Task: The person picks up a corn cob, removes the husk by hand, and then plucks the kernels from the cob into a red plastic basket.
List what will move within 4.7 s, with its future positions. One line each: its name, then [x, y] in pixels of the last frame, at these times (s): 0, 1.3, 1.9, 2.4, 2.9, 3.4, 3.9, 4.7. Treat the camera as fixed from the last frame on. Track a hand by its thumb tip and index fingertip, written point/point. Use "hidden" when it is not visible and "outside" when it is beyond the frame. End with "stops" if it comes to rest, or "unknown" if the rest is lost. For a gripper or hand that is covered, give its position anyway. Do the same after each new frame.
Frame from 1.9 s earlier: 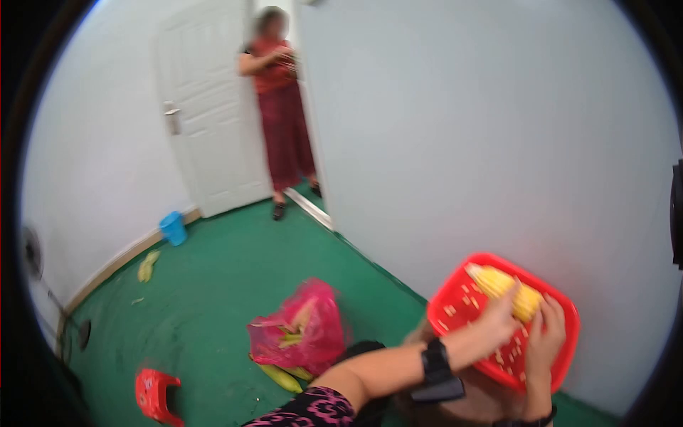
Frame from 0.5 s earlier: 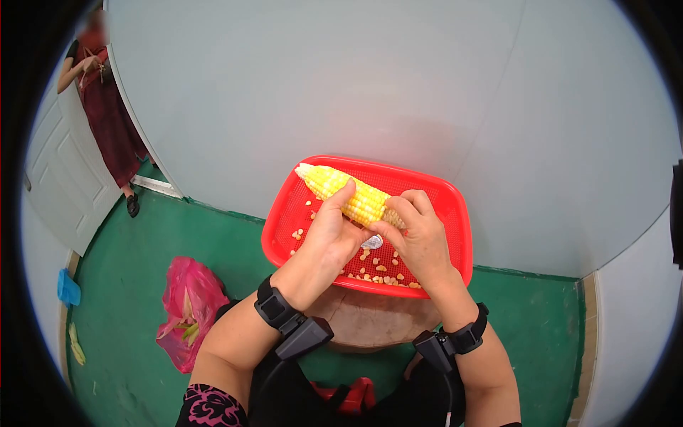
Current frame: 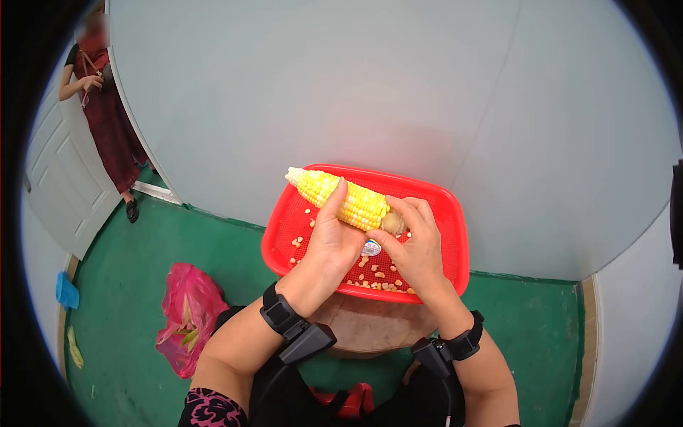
left hand: [340, 179]/[353, 180] [345, 177]/[355, 179] [350, 181]/[361, 181] [345, 180]/[357, 181] [343, 175]/[352, 178] [341, 178]/[350, 179] [364, 186]/[358, 184] [358, 182]/[360, 182]
right hand: [376, 233]/[392, 199] [381, 225]/[395, 210] [390, 211]/[399, 204] [394, 214]/[395, 202] [389, 221]/[391, 210] [399, 222]/[398, 215] [406, 202]/[395, 208] [409, 218]/[408, 199]

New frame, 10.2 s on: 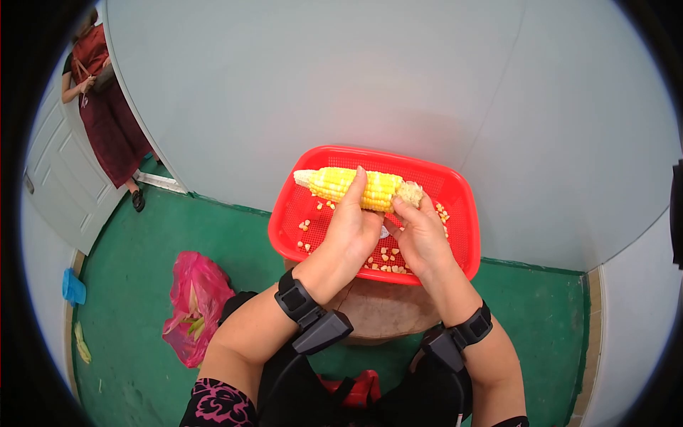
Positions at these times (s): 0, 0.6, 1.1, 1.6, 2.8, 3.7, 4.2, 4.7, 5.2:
left hand: [358, 167]/[368, 168] [357, 165]/[356, 163] [379, 178]/[361, 168] [386, 185]/[381, 178] [387, 189]/[386, 181] [387, 198]/[383, 179] [384, 193]/[381, 176] [380, 189]/[377, 176] [388, 202]/[391, 174]
right hand: [397, 198]/[403, 181] [406, 196]/[405, 185] [416, 188]/[404, 186] [420, 196]/[416, 182] [419, 198]/[414, 186] [423, 194]/[411, 186] [421, 200]/[414, 183] [417, 196]/[411, 183] [427, 191]/[414, 183]

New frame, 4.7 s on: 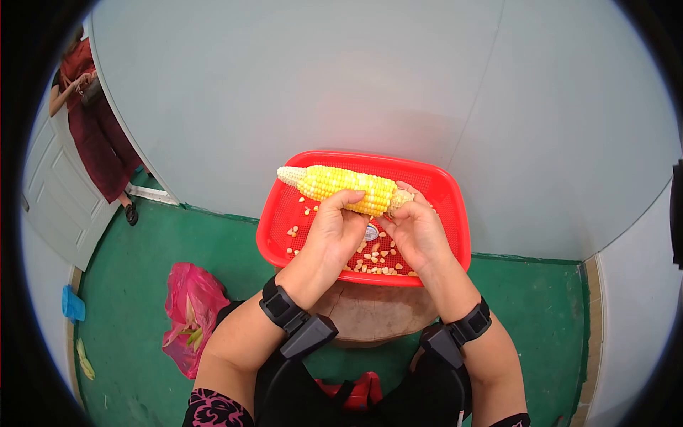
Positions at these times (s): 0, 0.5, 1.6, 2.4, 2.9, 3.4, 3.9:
left hand: [362, 192]/[360, 179] [370, 204]/[373, 175] [360, 183]/[361, 176] [354, 179]/[355, 176] [362, 185]/[359, 175] [359, 183]/[357, 176] [354, 179]/[355, 176]

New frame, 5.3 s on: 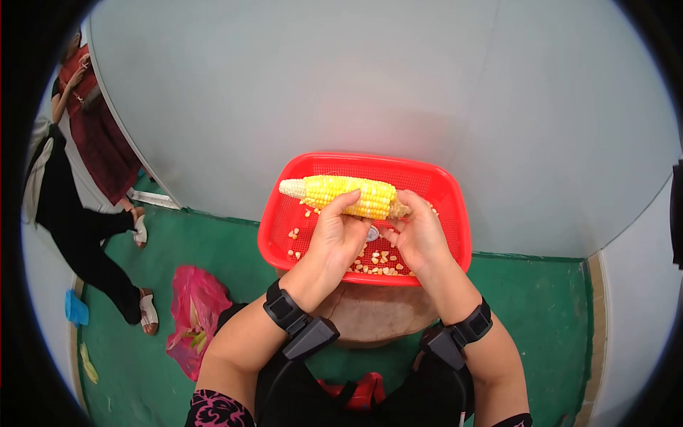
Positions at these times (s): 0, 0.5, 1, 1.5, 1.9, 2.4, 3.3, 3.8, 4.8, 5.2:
husked yellow corn cob: [344, 196] [344, 196] [349, 203] [342, 199] [340, 191] [341, 193] [361, 188] [368, 190] [372, 194] [370, 196]
left hand: [355, 190]/[356, 181] [355, 192]/[354, 180] [357, 191]/[361, 186] [353, 191]/[354, 182] [349, 191]/[349, 177] [349, 191]/[351, 179] [372, 201]/[381, 197] [382, 223]/[359, 177] [373, 226]/[365, 186] [372, 227]/[363, 189]
right hand: [402, 194]/[397, 189] [393, 196]/[392, 191] [399, 193]/[402, 192] [409, 178]/[397, 186] [390, 190]/[385, 190] [389, 192]/[387, 188] [413, 177]/[402, 174] [401, 180]/[395, 158] [398, 196]/[401, 166] [397, 197]/[400, 165]

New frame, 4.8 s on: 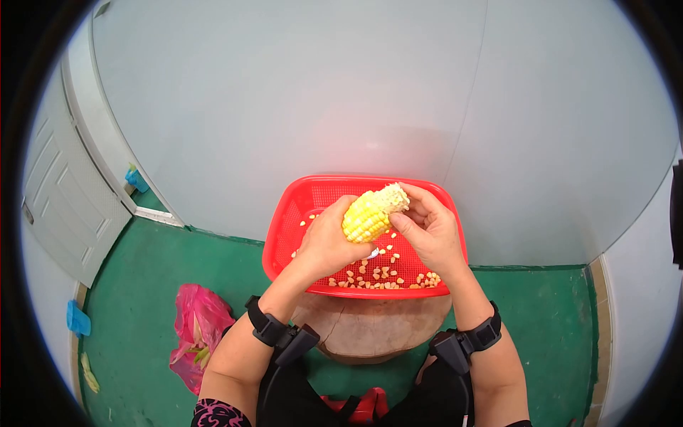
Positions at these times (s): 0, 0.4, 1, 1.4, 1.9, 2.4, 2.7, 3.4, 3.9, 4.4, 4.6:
husked yellow corn cob: [369, 215] [368, 216] [367, 219] [359, 234] [360, 237] [360, 237] [360, 237] [359, 237] [359, 234] [367, 216] [370, 218]
left hand: [371, 245]/[363, 207] [370, 246]/[361, 210] [369, 250]/[358, 218] [370, 256]/[369, 223] [372, 259]/[374, 226] [373, 260]/[376, 227] [372, 261]/[371, 226] [373, 259]/[371, 226] [375, 254]/[369, 223] [375, 242]/[355, 206] [372, 244]/[358, 207]
right hand: [394, 216]/[397, 187] [394, 217]/[396, 186] [395, 219]/[400, 188] [392, 222]/[389, 206] [390, 219]/[389, 207] [394, 226]/[388, 210] [398, 224]/[389, 212] [394, 221]/[389, 215] [392, 222]/[393, 216] [388, 213]/[391, 190] [391, 215]/[393, 191]

